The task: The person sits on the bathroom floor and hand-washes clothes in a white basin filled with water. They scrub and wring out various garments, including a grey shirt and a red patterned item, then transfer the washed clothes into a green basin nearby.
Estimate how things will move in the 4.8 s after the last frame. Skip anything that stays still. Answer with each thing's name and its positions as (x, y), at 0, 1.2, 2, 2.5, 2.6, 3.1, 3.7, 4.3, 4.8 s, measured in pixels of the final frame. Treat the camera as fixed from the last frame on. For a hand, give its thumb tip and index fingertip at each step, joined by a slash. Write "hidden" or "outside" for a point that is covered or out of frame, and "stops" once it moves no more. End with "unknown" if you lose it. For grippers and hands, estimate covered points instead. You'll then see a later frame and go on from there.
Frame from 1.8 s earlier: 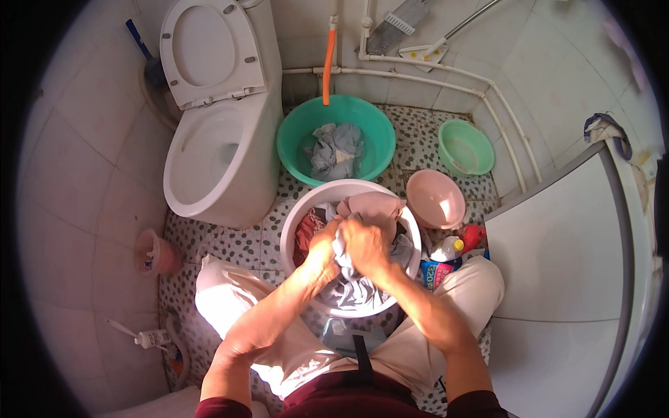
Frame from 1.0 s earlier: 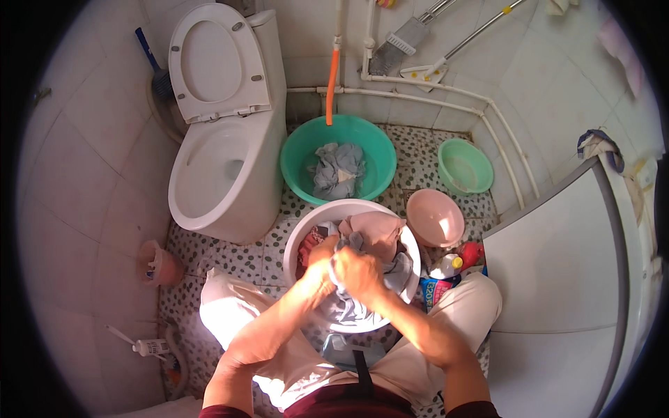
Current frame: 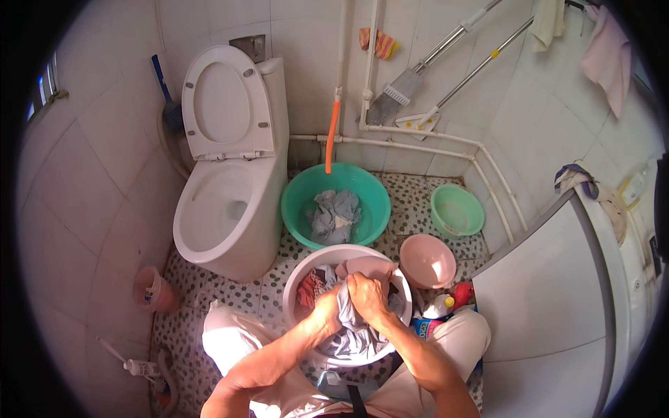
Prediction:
grey shirt: (352, 324) (350, 322) (350, 323) (348, 312) (343, 326) (350, 325) (351, 319) (343, 313) (346, 302)
left hand: (339, 282)/(349, 283) (341, 284)/(348, 285) (335, 283)/(344, 285) (329, 282)/(339, 283) (336, 283)/(346, 285) (342, 287)/(350, 286) (336, 278)/(345, 283) (331, 297)/(315, 276) (322, 284)/(326, 275)
right hand: (340, 283)/(346, 288) (341, 287)/(346, 292) (338, 290)/(344, 295) (322, 307)/(331, 306) (335, 294)/(343, 297) (341, 284)/(348, 288) (328, 303)/(338, 305) (354, 347)/(363, 329) (379, 280)/(379, 263)

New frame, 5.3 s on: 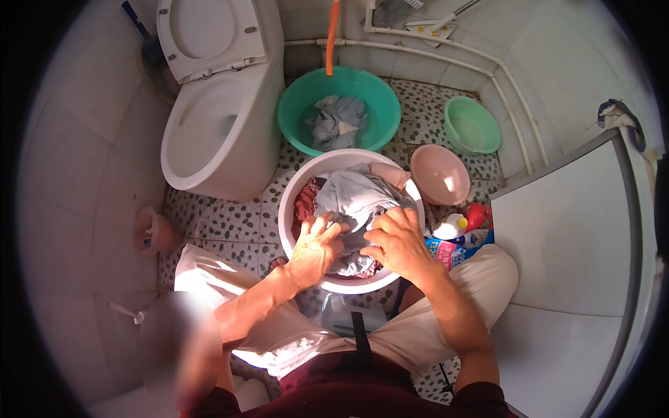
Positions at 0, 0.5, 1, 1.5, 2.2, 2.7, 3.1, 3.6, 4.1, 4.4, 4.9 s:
grey shirt: (353, 209) (358, 195) (354, 193) (349, 204) (339, 210) (346, 221) (347, 229) (344, 225) (351, 255) (343, 255) (337, 245)
red patterned garment: (305, 203) (305, 203) (305, 203) (305, 203) (309, 226) (318, 224) (358, 277) (330, 172) (329, 203) (327, 192) (326, 193)
pale pink garment: (390, 176) (390, 176) (390, 176) (390, 176) (390, 176) (382, 168) (370, 169) (367, 172) (369, 202) (369, 214) (381, 207)
dark purple garment: hidden (396, 231) (396, 231) (396, 231) (396, 231) (386, 209) (377, 190) (363, 162) (380, 204) (385, 189) (384, 188)
left hand: (338, 256)/(342, 243) (346, 170)/(348, 170) (328, 184)/(342, 196) (339, 185)/(330, 181) (345, 233)/(344, 223) (330, 218)/(308, 192) (336, 185)/(330, 197) (342, 198)/(338, 169) (345, 260)/(342, 218) (334, 228)/(336, 210) (329, 214)/(305, 193)
right hand: (369, 250)/(374, 235) (384, 188)/(388, 185) (347, 201)/(357, 208) (362, 194)/(377, 167) (356, 235)/(359, 229) (374, 207)/(388, 188) (369, 178)/(380, 191) (377, 183)/(376, 172) (355, 252)/(365, 219) (356, 223)/(363, 218) (385, 212)/(400, 202)

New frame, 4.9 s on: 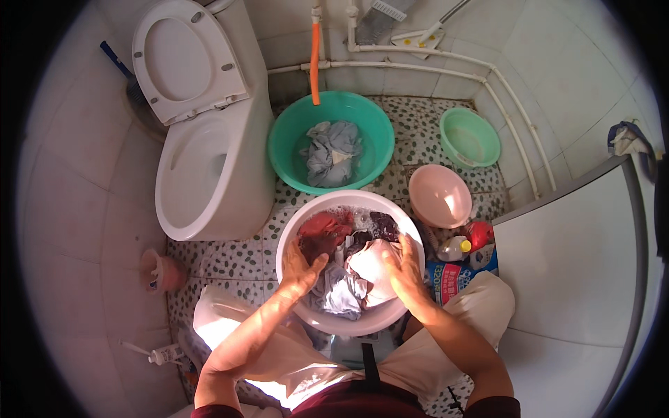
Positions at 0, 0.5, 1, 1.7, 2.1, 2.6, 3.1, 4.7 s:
grey shirt: (338, 286) (338, 298) (371, 304) (364, 307) (355, 303) (355, 311) hidden hidden
red patterned garment: (323, 234) (329, 239) (343, 273) (347, 267) (338, 259) (338, 261) (344, 272) (343, 267)
pale pink garment: (374, 268) (376, 283) hidden hidden hidden hidden hidden hidden
dark purple garment: (380, 228) (358, 265) (371, 272) (368, 294) (367, 256) (370, 270) (379, 270) (384, 267)
left hand: (327, 256)/(302, 235) (327, 224)/(332, 231) (340, 255)/(333, 245) (334, 259)/(330, 238) (330, 253)/(304, 235) (327, 222)/(326, 233) (342, 252)/(332, 236) (318, 233)/(326, 237)
right hand: (383, 252)/(399, 237) (371, 217)/(370, 234) (362, 253)/(367, 248) (362, 268)/(364, 266) (363, 257)/(381, 232) (377, 218)/(374, 230) (368, 240)/(371, 228) (377, 209)/(382, 223)

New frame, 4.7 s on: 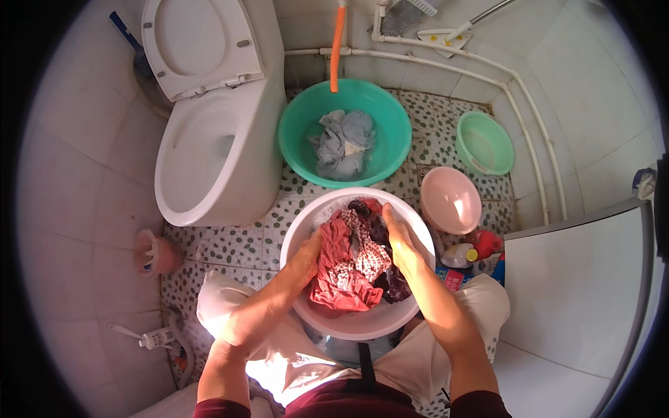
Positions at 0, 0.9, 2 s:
red patterned garment: (346, 263) (353, 300) (357, 283)
dark purple garment: (389, 266) hidden (390, 282)
left hand: (323, 226)/(330, 230) (351, 295)/(345, 255) (324, 218)/(322, 228)
right hand: (388, 207)/(390, 220) (364, 291)/(366, 277) (390, 223)/(379, 232)

